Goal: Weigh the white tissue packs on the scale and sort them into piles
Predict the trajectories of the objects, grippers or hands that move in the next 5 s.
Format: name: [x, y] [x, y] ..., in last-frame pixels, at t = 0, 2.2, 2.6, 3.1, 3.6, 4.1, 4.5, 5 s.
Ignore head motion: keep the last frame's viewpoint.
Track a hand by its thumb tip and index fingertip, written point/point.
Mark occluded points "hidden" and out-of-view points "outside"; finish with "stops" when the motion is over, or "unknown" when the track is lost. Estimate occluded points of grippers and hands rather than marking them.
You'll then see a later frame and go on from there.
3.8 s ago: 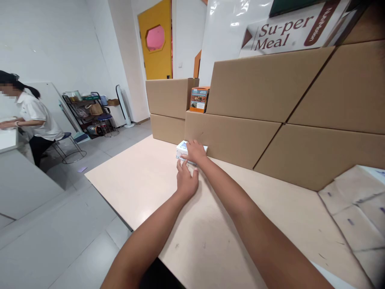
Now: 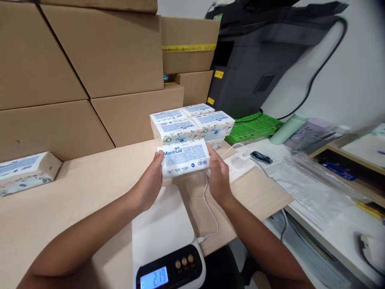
white Manhua tissue pack: [184, 158] [158, 223] [163, 216] [166, 213] stops
left hand: [164, 148]/[179, 143] [127, 221]/[146, 195] [122, 213]/[142, 191] [117, 204]/[137, 187] stops

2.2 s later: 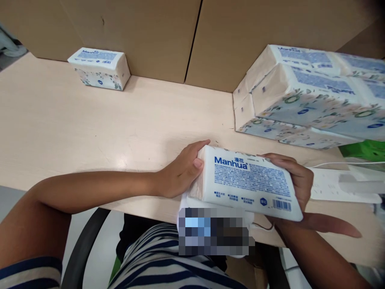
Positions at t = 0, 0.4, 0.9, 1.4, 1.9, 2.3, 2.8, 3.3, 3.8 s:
white Manhua tissue pack: [248, 183] [247, 179] [255, 177] stops
left hand: [202, 159]/[213, 144] [193, 148]/[204, 137] [197, 135]/[202, 129] [195, 133]/[201, 128] [195, 134]/[202, 129] [195, 135]/[204, 129] [193, 133]/[204, 130] stops

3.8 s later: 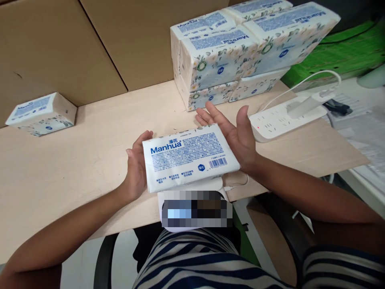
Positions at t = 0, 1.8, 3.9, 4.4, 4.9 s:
white Manhua tissue pack: [190, 157] [135, 135] [45, 114] [19, 104] [19, 104]
white Manhua tissue pack: [218, 57] [218, 57] [218, 57] [218, 57] [204, 50]
right hand: [247, 95]/[207, 92] [124, 16]/[124, 28] [15, 144]/outside outside/[265, 9] [276, 31]/[241, 53]

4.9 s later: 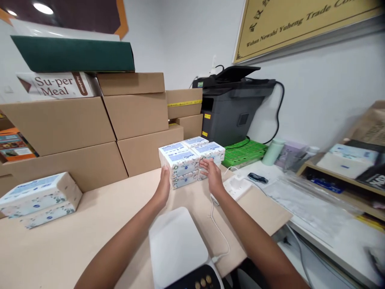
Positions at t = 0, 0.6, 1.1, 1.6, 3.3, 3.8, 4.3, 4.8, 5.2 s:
white Manhua tissue pack: [183, 161] [183, 162] [185, 162] [179, 166] [179, 222] [174, 221] [181, 222] [189, 230] [191, 235]
left hand: [165, 165]/[169, 160] [164, 165]/[168, 160] [175, 168]/[173, 159] [165, 167]/[159, 164] unknown
right hand: [210, 157]/[201, 160] [208, 159]/[199, 161] [204, 162]/[201, 163] [194, 167]/[194, 165] [221, 236]/[195, 199] [198, 199]/[188, 189] [201, 210]/[187, 198] [203, 215]/[189, 206] [207, 218]/[191, 206]

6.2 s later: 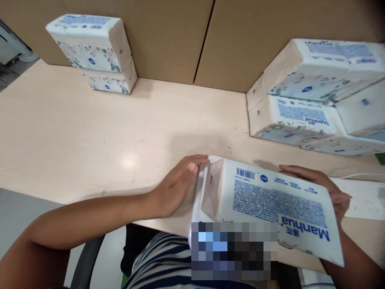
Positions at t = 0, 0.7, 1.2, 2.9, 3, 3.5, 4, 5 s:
white Manhua tissue pack: [274, 205] [271, 204] [269, 201] [257, 194] [257, 194] [259, 195] [107, 126] [91, 103]
left hand: [194, 164]/[214, 161] [206, 182]/[214, 167] [205, 184]/[210, 171] [194, 165]/[203, 147] [190, 169]/[202, 145] unknown
right hand: [336, 189]/[276, 169] [313, 168]/[258, 166] [301, 170]/[282, 158] outside/[367, 162] outside outside/[323, 178] [103, 138]/[111, 106] [100, 114]/[96, 98]

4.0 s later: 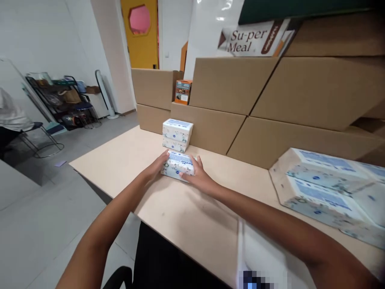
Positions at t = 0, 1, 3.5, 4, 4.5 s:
white Manhua tissue pack: [179, 165] [169, 150] [169, 141] stops
white Manhua tissue pack: [370, 201] hidden [373, 239] [311, 230] [314, 234]
left hand: [169, 150]/[172, 147] [156, 152]/[152, 147] [253, 201]/[281, 193] [257, 208]/[256, 182] [258, 206]/[262, 187]
right hand: [176, 171]/[183, 154] [174, 157]/[173, 148] outside [366, 288]/[334, 217] outside/[344, 223]

